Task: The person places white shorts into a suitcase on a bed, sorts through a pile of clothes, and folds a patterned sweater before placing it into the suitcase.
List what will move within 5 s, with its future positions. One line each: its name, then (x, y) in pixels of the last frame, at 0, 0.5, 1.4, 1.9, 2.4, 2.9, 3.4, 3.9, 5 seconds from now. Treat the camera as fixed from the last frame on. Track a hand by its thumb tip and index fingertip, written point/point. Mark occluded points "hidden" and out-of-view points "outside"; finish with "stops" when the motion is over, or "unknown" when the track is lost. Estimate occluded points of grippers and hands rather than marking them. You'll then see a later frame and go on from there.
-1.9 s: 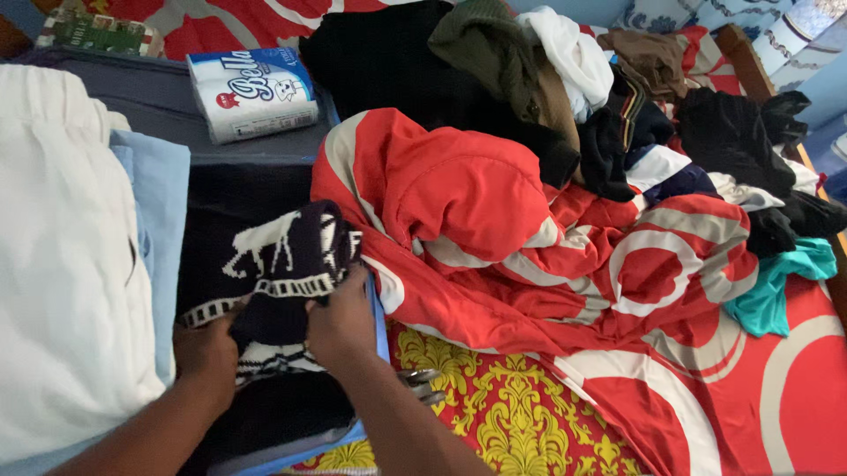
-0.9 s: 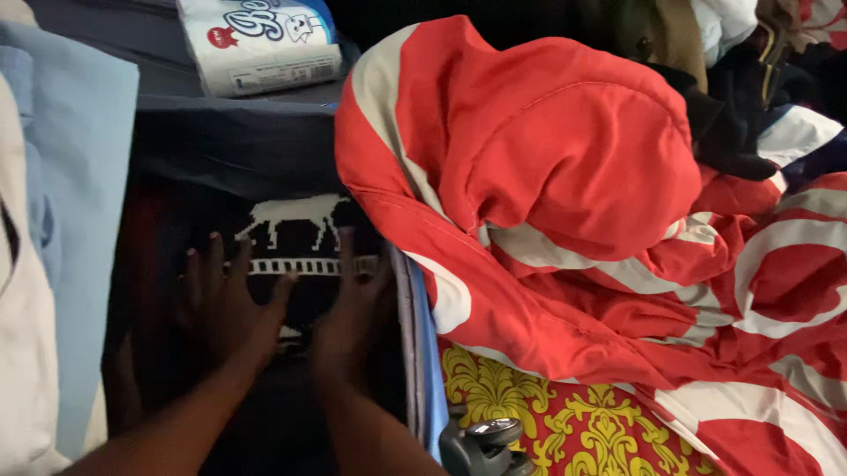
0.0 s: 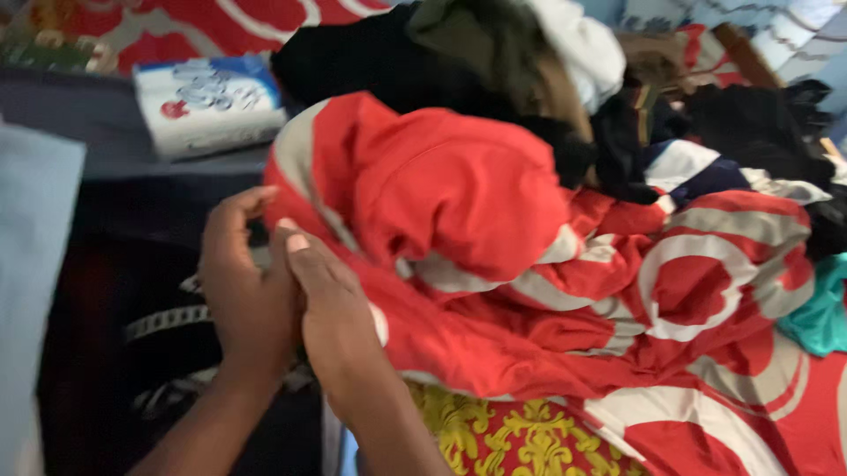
navy V-neck sweater with striped trim: (633, 135) (633, 135) (633, 135) (635, 139) (692, 138) outside hidden hidden hidden
left hand: (282, 222)/(262, 200) (611, 219)/(592, 184) (672, 177)/(638, 128) (633, 180)/(609, 144) (676, 97)/(670, 76) outside unknown
right hand: (298, 248)/(276, 232) (625, 237)/(588, 216) (796, 183)/(767, 168) (789, 194)/(755, 179) (831, 187)/(797, 171) outside unknown

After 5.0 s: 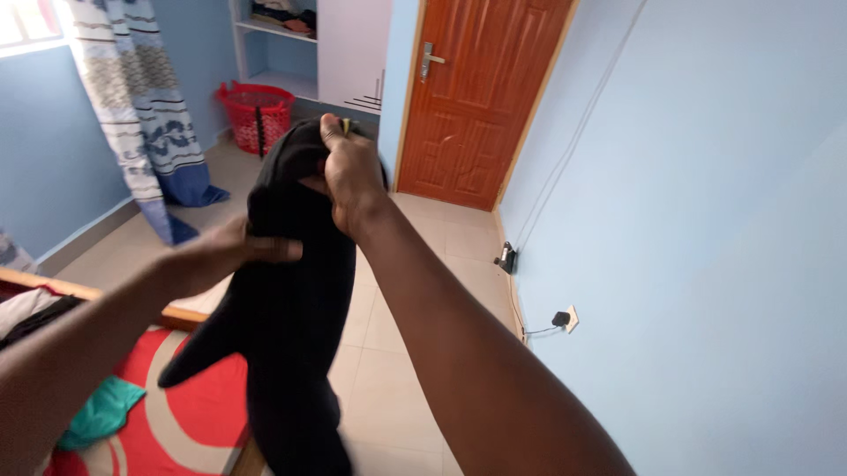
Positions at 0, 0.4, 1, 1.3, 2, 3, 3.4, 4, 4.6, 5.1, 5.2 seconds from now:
navy V-neck sweater with striped trim: (291, 297) (309, 236) (332, 229) (347, 244) (299, 243) (316, 233) (345, 206) (365, 204) (361, 270) (357, 244) (353, 243)
left hand: (290, 242)/(301, 217) (283, 185)/(291, 199) (345, 161)/(351, 143) (337, 155)/(340, 149) (265, 138)/(279, 148) (282, 134)/(291, 115) (317, 113)/(316, 109) (328, 103)/(311, 101) (375, 171)/(377, 157) (346, 146)/(355, 157) (352, 139)/(360, 152)
right hand: (329, 116)/(309, 135) (382, 135)/(379, 147) (328, 136)/(339, 166) (349, 133)/(323, 148) (273, 165)/(271, 175) (338, 177)/(344, 174) (380, 114)/(375, 121) (422, 125)/(429, 129) (384, 112)/(396, 114) (395, 179)/(405, 168) (400, 176)/(408, 181)

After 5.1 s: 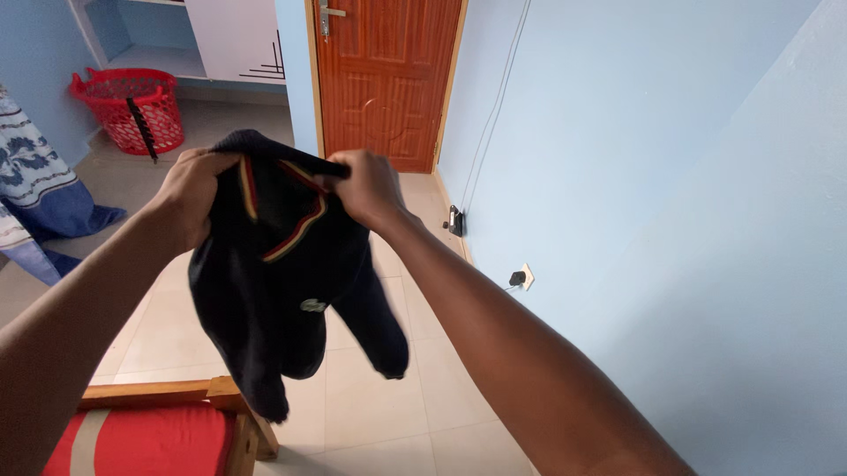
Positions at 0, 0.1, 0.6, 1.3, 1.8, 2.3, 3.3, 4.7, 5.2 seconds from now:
navy V-neck sweater with striped trim: (285, 278) (279, 278) (293, 297) (279, 288) (294, 301) (296, 291) (266, 387) outside outside
left hand: (238, 154)/(255, 166) (243, 144)/(259, 158) (229, 178)/(225, 172) (214, 204)/(189, 199) (189, 263)/(173, 231) (148, 209)/(138, 212) (56, 385)/(17, 377) outside outside
right hand: (315, 186)/(325, 168) (321, 181)/(334, 184) (317, 163)/(333, 181) (387, 199)/(385, 184) (377, 165)/(391, 177) (356, 169)/(374, 184) (315, 209)/(322, 222) outside outside

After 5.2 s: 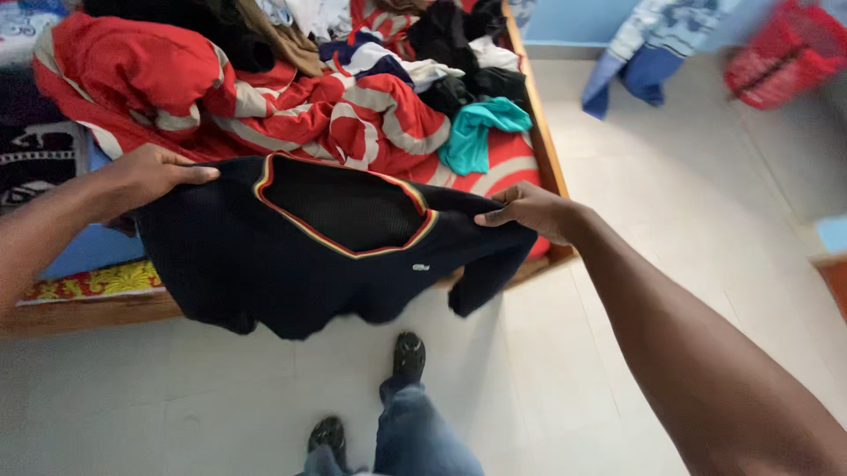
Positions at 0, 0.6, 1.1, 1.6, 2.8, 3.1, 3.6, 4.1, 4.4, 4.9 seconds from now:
navy V-neck sweater with striped trim: (331, 271) (344, 236) (349, 224) (370, 233) (357, 224) (353, 223) (353, 217) (347, 223) (347, 219) (361, 218)
left hand: (217, 178)/(205, 195) (252, 144)/(240, 144) (309, 205)/(298, 187) (272, 242)/(237, 248) (264, 217)/(255, 211) (256, 231)/(239, 225) (255, 223)/(248, 204) (265, 224)/(239, 178) (256, 192)/(219, 181) (345, 192)/(334, 183)
right hand: (480, 226)/(478, 227) (404, 139)/(415, 141) (369, 197)/(373, 173) (332, 230)/(335, 206) (372, 179)/(352, 199) (374, 177)/(358, 198) (379, 169)/(360, 186) (414, 174)/(397, 179) (422, 158)/(410, 171) (420, 174)/(425, 187)

